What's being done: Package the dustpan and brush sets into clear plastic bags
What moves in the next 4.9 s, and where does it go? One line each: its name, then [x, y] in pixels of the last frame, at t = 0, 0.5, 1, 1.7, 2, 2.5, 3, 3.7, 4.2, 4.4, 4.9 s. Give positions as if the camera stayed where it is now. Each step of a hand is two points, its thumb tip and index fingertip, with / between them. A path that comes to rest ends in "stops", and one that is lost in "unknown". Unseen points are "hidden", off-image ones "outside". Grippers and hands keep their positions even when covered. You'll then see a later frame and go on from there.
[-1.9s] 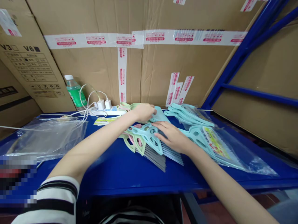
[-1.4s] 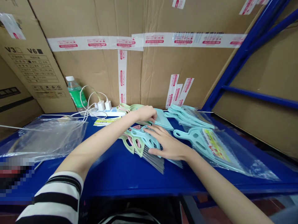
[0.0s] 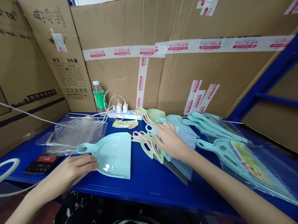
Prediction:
light blue dustpan: [112, 154] [112, 164] [125, 163] [133, 159] [128, 162] [127, 162] [128, 161] [127, 160] [127, 161] [123, 161] [122, 161]
light blue hand brush: [175, 137] [165, 131] [167, 132] [161, 168] [142, 163] [132, 164] [130, 161] [128, 160] [127, 161] [123, 159] [123, 159]
left hand: [91, 168]/[99, 173] [90, 173]/[96, 182] [106, 170]/[111, 178] [118, 163]/[122, 166] [112, 139]/[112, 144] [112, 139]/[108, 149] [115, 149]/[111, 154] [116, 151]/[108, 156] [115, 152]/[107, 156] [111, 149]/[105, 155] [120, 132]/[125, 133]
right hand: [150, 134]/[149, 132] [141, 139]/[139, 129] [142, 130]/[143, 125] [134, 149]/[136, 146] [116, 150]/[120, 146] [107, 152]/[109, 149] [128, 176]/[120, 152] [125, 173]/[119, 150] [125, 176]/[119, 151] [126, 178]/[121, 150] [128, 175]/[125, 149]

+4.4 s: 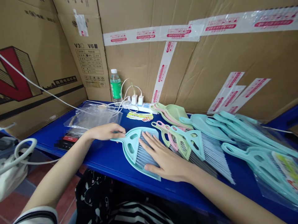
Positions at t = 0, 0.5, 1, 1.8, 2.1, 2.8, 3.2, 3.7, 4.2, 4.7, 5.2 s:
yellow-green label card: [140, 116] [140, 116] [144, 115] [145, 120] [145, 120] [149, 145] [148, 152] stops
left hand: [128, 138]/[121, 142] [136, 122]/[140, 124] [145, 124]/[152, 124] [141, 120]/[143, 122] [142, 120]/[141, 124] [144, 157]/[146, 167] [144, 143]/[143, 145] [134, 130]/[132, 132] [135, 130]/[135, 132] [135, 128]/[135, 130] [114, 115]/[113, 111]
right hand: [141, 168]/[136, 140] [143, 165]/[139, 139] [143, 162]/[144, 137] [147, 154]/[148, 135] [148, 153]/[150, 135] [152, 147]/[151, 134] [148, 157]/[148, 137] [148, 161]/[146, 139] [149, 161]/[144, 139] [148, 162]/[143, 139] [148, 164]/[142, 141]

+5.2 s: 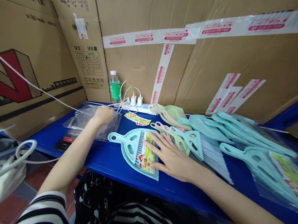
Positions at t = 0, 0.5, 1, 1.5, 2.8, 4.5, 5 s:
light blue dustpan: [138, 152] [138, 152] [138, 152] [138, 152] [139, 146] [145, 144] [142, 144]
light blue hand brush: [138, 150] [138, 150] [138, 150] [138, 150] [139, 143] [145, 142] [142, 141]
yellow-green label card: [148, 152] [148, 152] [148, 152] [148, 152] [148, 146] [152, 142] [150, 143]
clear plastic bag: [94, 119] [94, 119] [94, 121] [96, 124] [98, 123] [99, 124] [103, 126]
left hand: [113, 116]/[112, 112] [110, 119]/[113, 111] [107, 117]/[114, 114] [112, 119]/[117, 121] [118, 141]/[124, 136] [109, 125]/[109, 125] [112, 126]/[113, 128]
right hand: [147, 165]/[141, 142] [147, 165]/[141, 142] [148, 165]/[141, 142] [147, 165]/[141, 142] [154, 140]/[157, 121] [153, 144]/[151, 129] [151, 144]/[150, 129]

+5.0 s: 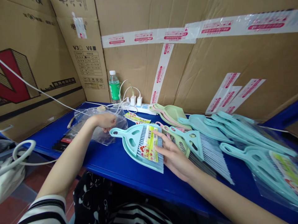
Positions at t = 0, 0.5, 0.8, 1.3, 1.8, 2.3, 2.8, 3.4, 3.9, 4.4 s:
light blue dustpan: [142, 145] [143, 144] [144, 144] [143, 143] [142, 143] [140, 144] [136, 143] [127, 138] [126, 137] [133, 138]
light blue hand brush: [142, 142] [143, 141] [144, 141] [143, 141] [142, 141] [140, 141] [136, 140] [127, 135] [126, 135] [133, 136]
yellow-green label card: [149, 144] [152, 144] [151, 143] [150, 143] [149, 142] [146, 144] [142, 143] [132, 139] [131, 139] [137, 143]
clear plastic bag: [102, 126] [108, 131] [113, 133] [114, 132] [122, 137] [125, 139] [127, 140] [128, 142] [128, 142] [135, 146]
left hand: [112, 127]/[112, 129] [117, 127]/[114, 130] [128, 125]/[122, 127] [108, 117]/[104, 122] [120, 125]/[117, 126] [118, 130]/[114, 131] [111, 126]/[111, 128] [106, 121]/[109, 123] [110, 120]/[111, 122] [121, 118]/[125, 115]
right hand: [151, 145]/[149, 130] [151, 144]/[152, 129] [152, 143]/[153, 128] [150, 145]/[153, 127] [151, 143]/[152, 127] [149, 143]/[152, 125] [150, 144]/[150, 128] [150, 145]/[148, 132] [154, 144]/[147, 135] [160, 143]/[148, 133]

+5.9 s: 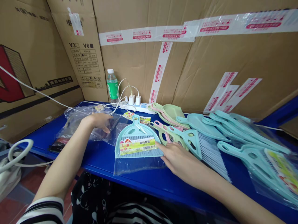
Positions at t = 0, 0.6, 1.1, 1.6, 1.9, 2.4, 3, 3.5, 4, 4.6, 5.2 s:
yellow-green label card: [138, 145] [142, 146] [145, 145] [146, 146] [146, 146] [148, 146] [144, 148] stops
right hand: [164, 155]/[152, 147] [160, 155]/[159, 151] [165, 156]/[160, 153] [160, 155]/[160, 155] [157, 150]/[158, 155] [158, 149]/[159, 154] [159, 151]/[158, 157] [158, 149]/[157, 155] [156, 149]/[157, 156] [156, 149]/[156, 155] [154, 150]/[154, 156]

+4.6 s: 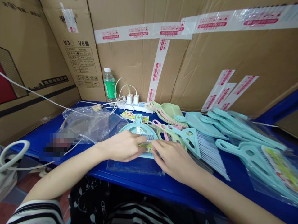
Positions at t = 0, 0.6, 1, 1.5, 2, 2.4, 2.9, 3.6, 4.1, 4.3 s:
light blue dustpan: [138, 138] [138, 139] [138, 140] [137, 140] [137, 140] [137, 140] [138, 141] [142, 147] [142, 145] [143, 145]
light blue hand brush: [139, 135] [139, 136] [138, 136] [138, 137] [137, 137] [138, 137] [138, 138] [142, 144] stops
yellow-green label card: [144, 147] [143, 147] [141, 148] [139, 147] [136, 147] [137, 147] [138, 147] [142, 155] [144, 153] [144, 153]
clear plastic bag: [137, 149] [136, 148] [136, 149] [136, 149] [136, 148] [137, 149] [138, 146] [142, 149] stops
left hand: [142, 152]/[142, 151] [133, 150]/[135, 154] [129, 155]/[130, 158] [122, 159]/[126, 161] [118, 157]/[126, 153] [119, 167]/[126, 156] [114, 160]/[122, 159] [119, 158]/[122, 161] [121, 155]/[123, 160] [122, 154]/[123, 159]
right hand: [154, 149]/[154, 155] [152, 150]/[152, 156] [154, 155]/[151, 159] [160, 162]/[149, 160] [161, 165]/[145, 158] [169, 172]/[154, 165] [161, 168]/[156, 168] [167, 163]/[165, 171] [166, 153]/[156, 153] [160, 158]/[157, 154]

